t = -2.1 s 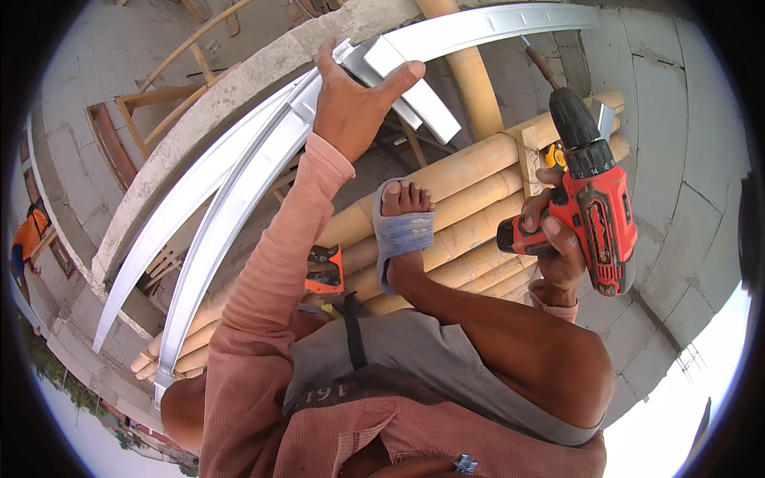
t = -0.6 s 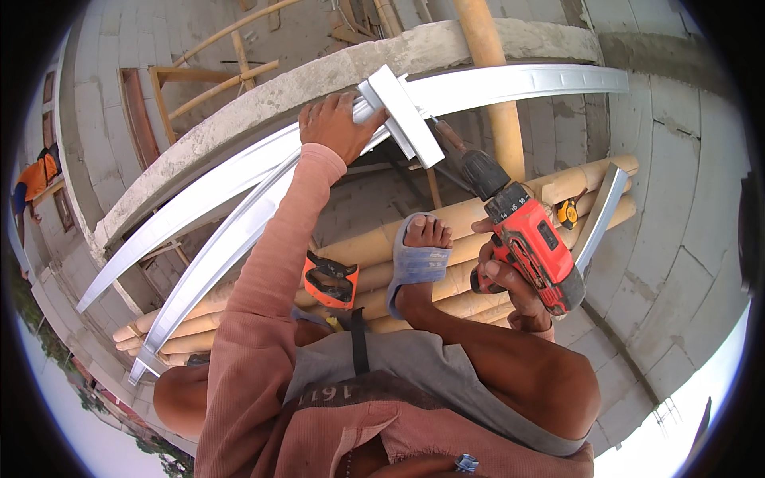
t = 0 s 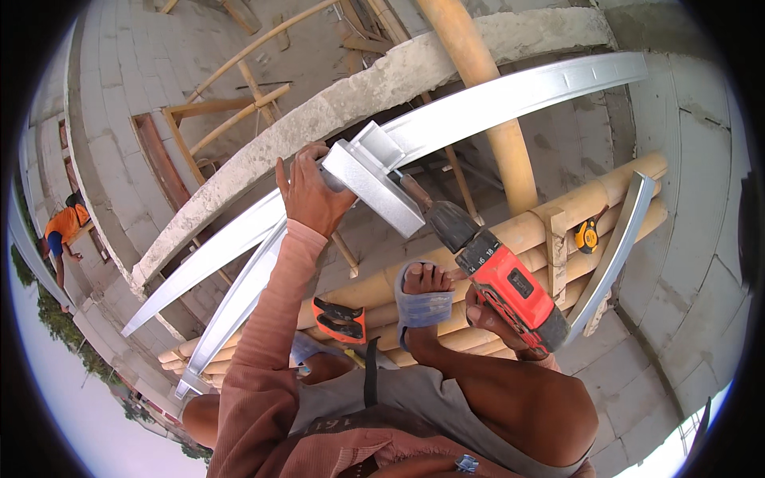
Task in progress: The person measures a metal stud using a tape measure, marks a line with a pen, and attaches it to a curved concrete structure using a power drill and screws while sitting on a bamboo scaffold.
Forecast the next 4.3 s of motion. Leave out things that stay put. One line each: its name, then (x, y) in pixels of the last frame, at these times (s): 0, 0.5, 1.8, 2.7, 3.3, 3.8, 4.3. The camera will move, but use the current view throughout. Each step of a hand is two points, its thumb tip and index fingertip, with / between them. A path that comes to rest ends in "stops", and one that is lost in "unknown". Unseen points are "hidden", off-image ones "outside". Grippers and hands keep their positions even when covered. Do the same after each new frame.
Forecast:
red and black cordless drill: (502, 281) (495, 258) (495, 258) (507, 259) (542, 280) (428, 228) (406, 200)
long silver metal stud with short end pieces: (247, 289) (252, 281) (256, 285) (254, 290) (241, 294) (255, 292) (267, 287)
left hand: (358, 182)/(328, 150) (364, 188)/(342, 145) (364, 193)/(341, 148) (360, 188)/(333, 150) (390, 171)/(353, 140) (400, 157)/(355, 138) (408, 153)/(359, 138)
right hand: (469, 313)/(469, 284) (457, 293)/(453, 265) (456, 297)/(449, 248) (466, 285)/(465, 235) (495, 326)/(495, 280) (411, 277)/(421, 258) (399, 252)/(408, 240)

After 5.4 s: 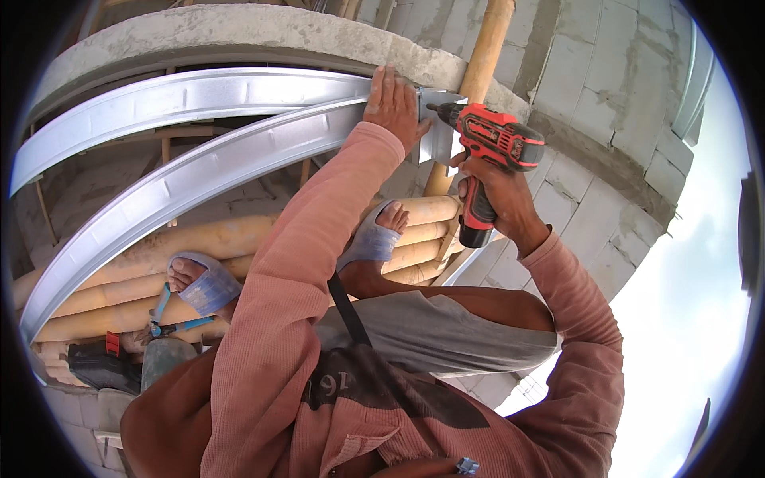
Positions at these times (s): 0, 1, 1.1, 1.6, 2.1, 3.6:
left hand: (426, 123)/(404, 81) (421, 128)/(398, 83) (422, 128)/(399, 84) (420, 127)/(401, 84) (421, 129)/(398, 85) (420, 133)/(414, 104)
right hand: (464, 164)/(462, 158) (469, 167)/(468, 164) (469, 168)/(468, 164) (467, 171)/(466, 169) (466, 172)/(466, 172) (475, 179)/(468, 164)

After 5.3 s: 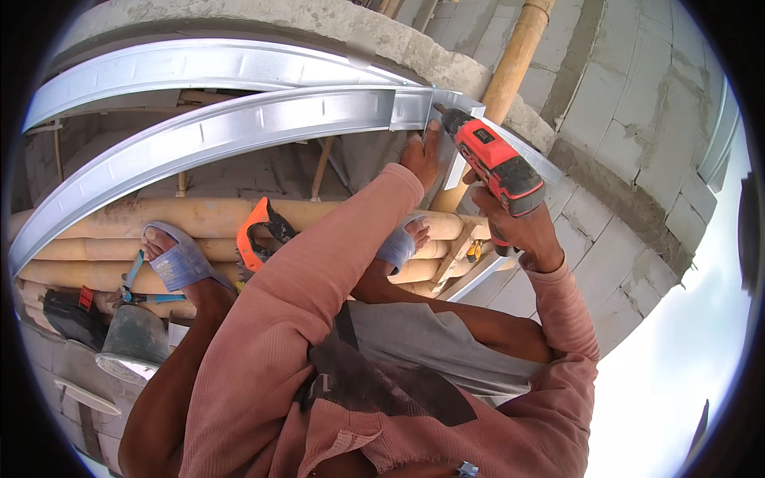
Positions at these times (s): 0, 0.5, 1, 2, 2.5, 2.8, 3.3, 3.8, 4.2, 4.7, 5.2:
red and black cordless drill: (496, 165) (398, 160) (426, 174) (426, 170) (410, 164) (424, 188) (423, 196) (507, 163) (525, 151) stops
long silver metal stud with short end pieces: (201, 137) (288, 125) (312, 128) (316, 134) (321, 134) (237, 129) (208, 138) (213, 141) (229, 148) stops
left hand: (435, 127)/(429, 143) (423, 146)/(425, 141) (445, 165)/(432, 142) (411, 146)/(415, 134) (430, 148)/(420, 134) (423, 159)/(423, 148) (411, 159)/(423, 160) (427, 130)/(438, 136) (439, 130)/(439, 136) stops
right hand: (473, 196)/(473, 176) (418, 193)/(437, 151) (443, 197)/(459, 155) (435, 186)/(448, 150) (423, 188)/(437, 152) (441, 224)/(456, 162) (444, 228)/(457, 165) (479, 191)/(471, 175) (502, 182)/(491, 158) (497, 153)/(497, 148) (495, 169)/(492, 166)

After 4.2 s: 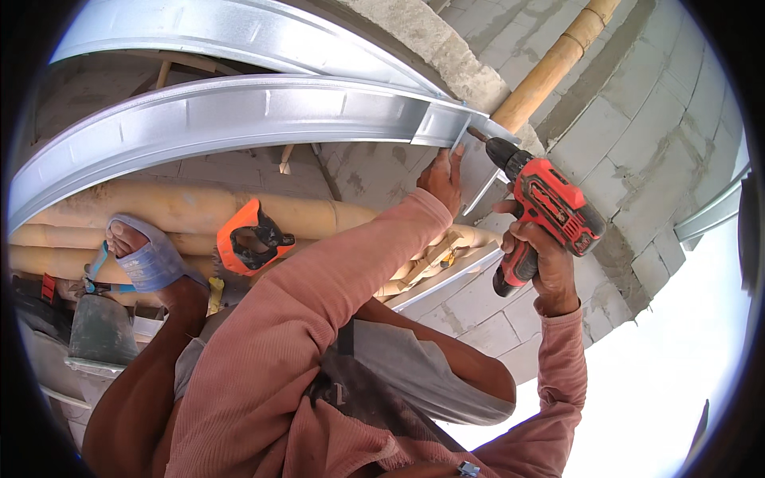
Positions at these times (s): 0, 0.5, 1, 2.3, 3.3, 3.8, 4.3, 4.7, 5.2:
red and black cordless drill: (547, 206) (549, 209) (546, 207) (536, 203) (525, 199) (529, 206) (512, 201) (475, 198) (458, 203)
long silver metal stud with short end pieces: (221, 116) (218, 114) (216, 112) (214, 108) (153, 121) (162, 117) (169, 122) (172, 121) (259, 125)
left hand: (459, 147)/(452, 149) (463, 150)/(458, 148) (462, 147)/(455, 146) (458, 145)/(453, 148) (443, 171)/(477, 98) (439, 167)/(468, 102) (446, 145)/(467, 99) (432, 137)/(458, 99) (402, 127)/(446, 93)
right hand: (520, 230)/(512, 199) (526, 204)/(520, 192) (516, 215)/(512, 209) (503, 213)/(503, 204) (486, 214)/(487, 206) (494, 217)/(492, 208) (483, 215)/(479, 213) (455, 228)/(501, 185) (444, 231)/(486, 183)

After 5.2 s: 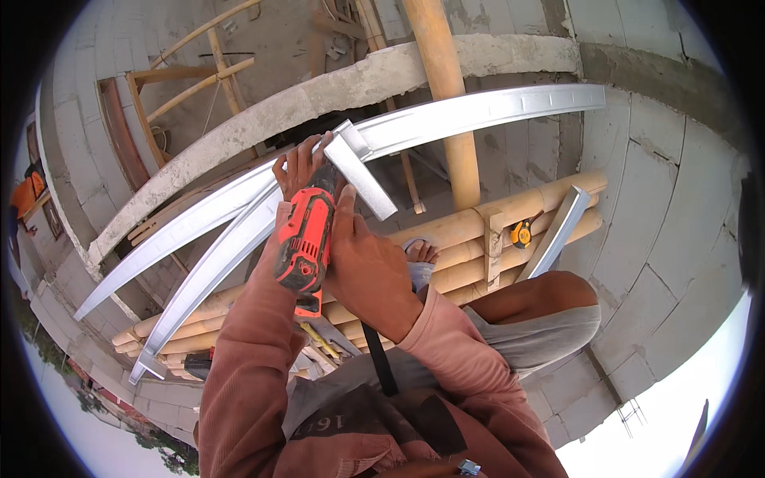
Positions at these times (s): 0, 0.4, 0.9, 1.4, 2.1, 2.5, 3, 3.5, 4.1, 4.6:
red and black cordless drill: (307, 237) (299, 237) (295, 235) (295, 232) (289, 228) (291, 229) (297, 228) (359, 197) (374, 178) (378, 185)
long silver metal stud with short end pieces: (221, 257) (226, 256) (222, 261) (219, 262) (217, 265) (218, 266) (222, 265) (207, 268) (232, 256) (232, 253)
left hand: (340, 175)/(328, 133) (331, 173)/(314, 139) (325, 183)/(310, 152) (325, 168)/(313, 139) (341, 185)/(314, 143) (338, 179)/(311, 142) (345, 183)/(317, 141) (361, 173)/(335, 128) (374, 168)/(343, 125) (365, 159)/(333, 127)
right hand: (323, 258)/(354, 191) (323, 259)/(346, 203) (320, 261)/(347, 198) (319, 260)/(342, 199) (314, 265)/(339, 199) (310, 266)/(339, 201) (320, 262)/(341, 200) (354, 234)/(355, 199) (367, 214)/(363, 194) (370, 220)/(370, 207)

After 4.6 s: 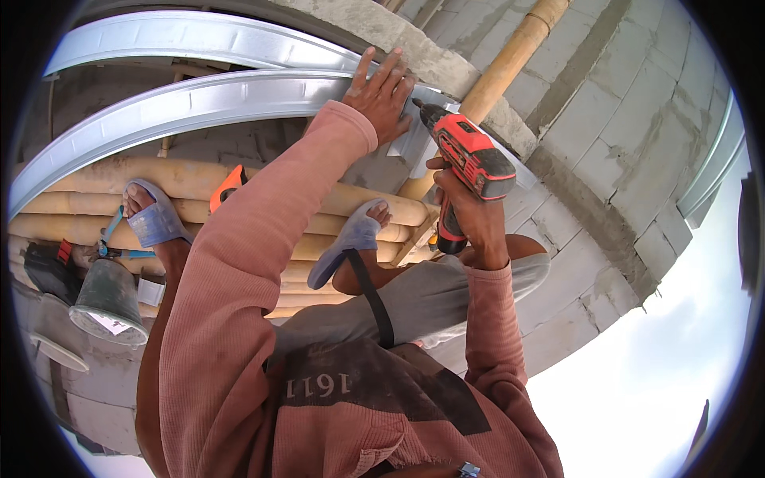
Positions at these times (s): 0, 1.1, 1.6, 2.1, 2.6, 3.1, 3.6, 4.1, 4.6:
red and black cordless drill: (469, 158) (462, 153) (420, 159) (407, 156) (395, 145) (398, 151) (453, 160) (469, 156) (458, 156)
long silver metal stud with short end pieces: (179, 109) (180, 107) (187, 103) (187, 106) (175, 104) (164, 108) (163, 108) (173, 106) (173, 105)
left hand: (409, 118)/(409, 76) (403, 115)/(408, 73) (377, 117)/(387, 79) (372, 91)/(368, 67) (352, 90)/(363, 65) (350, 97)/(360, 65) (397, 113)/(396, 78) (409, 116)/(405, 85) (409, 112)/(406, 79)
right hand: (440, 175)/(437, 164) (434, 175)/(438, 164) (409, 184)/(431, 145) (401, 184)/(424, 154) (390, 177)/(415, 149) (393, 186)/(419, 157) (423, 178)/(426, 168) (439, 171)/(438, 175) (428, 175)/(432, 169)

